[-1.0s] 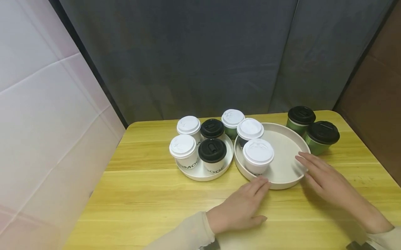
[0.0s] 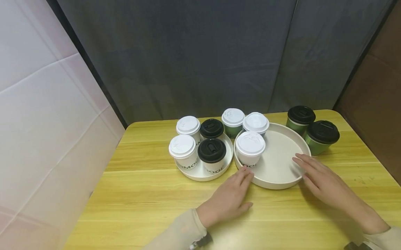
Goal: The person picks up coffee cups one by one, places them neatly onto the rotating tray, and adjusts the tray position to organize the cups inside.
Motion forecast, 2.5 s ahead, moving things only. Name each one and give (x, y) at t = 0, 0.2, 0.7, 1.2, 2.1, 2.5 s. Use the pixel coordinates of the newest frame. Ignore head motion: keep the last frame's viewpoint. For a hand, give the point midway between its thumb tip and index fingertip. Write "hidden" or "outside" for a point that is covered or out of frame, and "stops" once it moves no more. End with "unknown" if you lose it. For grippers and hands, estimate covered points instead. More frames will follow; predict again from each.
left hand: (243, 187) (243, 186) (239, 182) (239, 181) (239, 145) (236, 120)
right hand: (287, 167) (286, 167) (282, 170) (280, 170) (269, 155) (262, 146)

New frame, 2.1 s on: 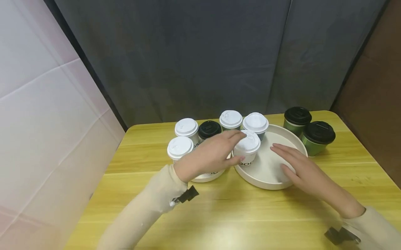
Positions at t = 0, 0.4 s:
left hand: (235, 146) (232, 122)
right hand: (266, 155) (258, 146)

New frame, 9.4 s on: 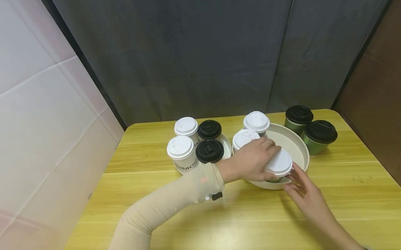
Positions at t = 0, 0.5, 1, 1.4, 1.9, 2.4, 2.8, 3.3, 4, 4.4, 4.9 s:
green cup with white lid: (276, 165) (274, 165) (274, 164) (273, 164) (272, 164) (269, 163) (270, 166) (270, 165) (263, 164) (257, 161) (252, 157)
white printed cup with white lid: (246, 146) (246, 146) (246, 146) (246, 146) (246, 146) (246, 146) (246, 148) (246, 147) (245, 143) (246, 138) (247, 134)
dark printed cup with white lid: (256, 126) (256, 126) (256, 126) (256, 126) (256, 126) (256, 126) (256, 127) (256, 127) (261, 126) (265, 126) (270, 126)
left hand: (269, 162) (267, 163) (267, 162) (266, 162) (267, 156) (285, 181) (284, 205) (276, 207) (269, 204) (261, 201) (250, 195)
right hand: (277, 172) (275, 172) (274, 172) (273, 172) (276, 172) (291, 164) (290, 169) (288, 172) (286, 173) (283, 174) (275, 180)

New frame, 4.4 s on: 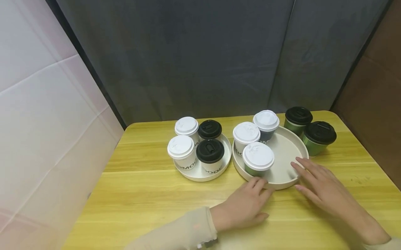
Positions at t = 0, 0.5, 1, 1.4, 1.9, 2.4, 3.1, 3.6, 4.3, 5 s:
green cup with white lid: (258, 161) (252, 157) stops
left hand: (261, 200) (250, 195) (247, 192) (253, 194) (278, 185) (296, 170) (299, 150) stops
right hand: (283, 174) (275, 180) (274, 181) (278, 176) (293, 156) (304, 137) (308, 130) (308, 130) (308, 132) (315, 127)

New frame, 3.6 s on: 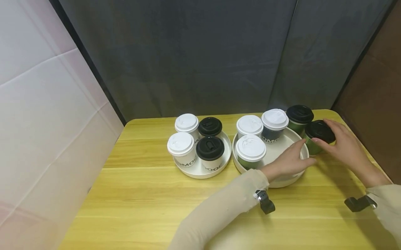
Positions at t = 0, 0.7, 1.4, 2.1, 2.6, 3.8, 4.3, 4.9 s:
green cup with black lid: (318, 137) (318, 137) (324, 134) (324, 131) (314, 132) (288, 152) (284, 160) (282, 162)
left hand: (300, 147) (300, 149) (302, 147) (301, 143) (297, 149) (275, 173) (271, 181) (268, 184)
right hand: (308, 128) (308, 131) (316, 126) (315, 121) (305, 126) (278, 149) (274, 157) (272, 160)

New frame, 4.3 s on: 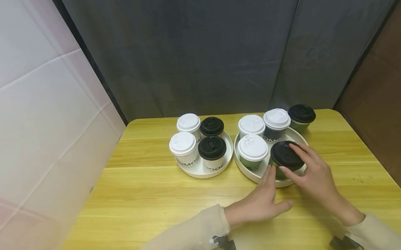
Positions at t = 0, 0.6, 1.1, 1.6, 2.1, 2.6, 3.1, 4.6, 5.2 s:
green cup with white lid: (253, 153) (253, 153) (253, 153) (253, 153) (253, 153) (251, 152) (251, 150) (247, 133) (248, 132)
green cup with black lid: (286, 160) (284, 162) (282, 162) (282, 163) (282, 163) (282, 162) (280, 163) (256, 155) (255, 154)
white printed cup with white lid: (251, 130) (251, 130) (251, 130) (251, 130) (251, 130) (251, 130) (252, 128) (268, 124) (270, 125)
dark printed cup with white lid: (276, 125) (276, 125) (276, 125) (276, 125) (276, 125) (276, 125) (278, 126) (294, 136) (295, 137)
right hand: (276, 156) (274, 160) (273, 160) (286, 153) (298, 148) (299, 153) (298, 153) (278, 165) (277, 167)

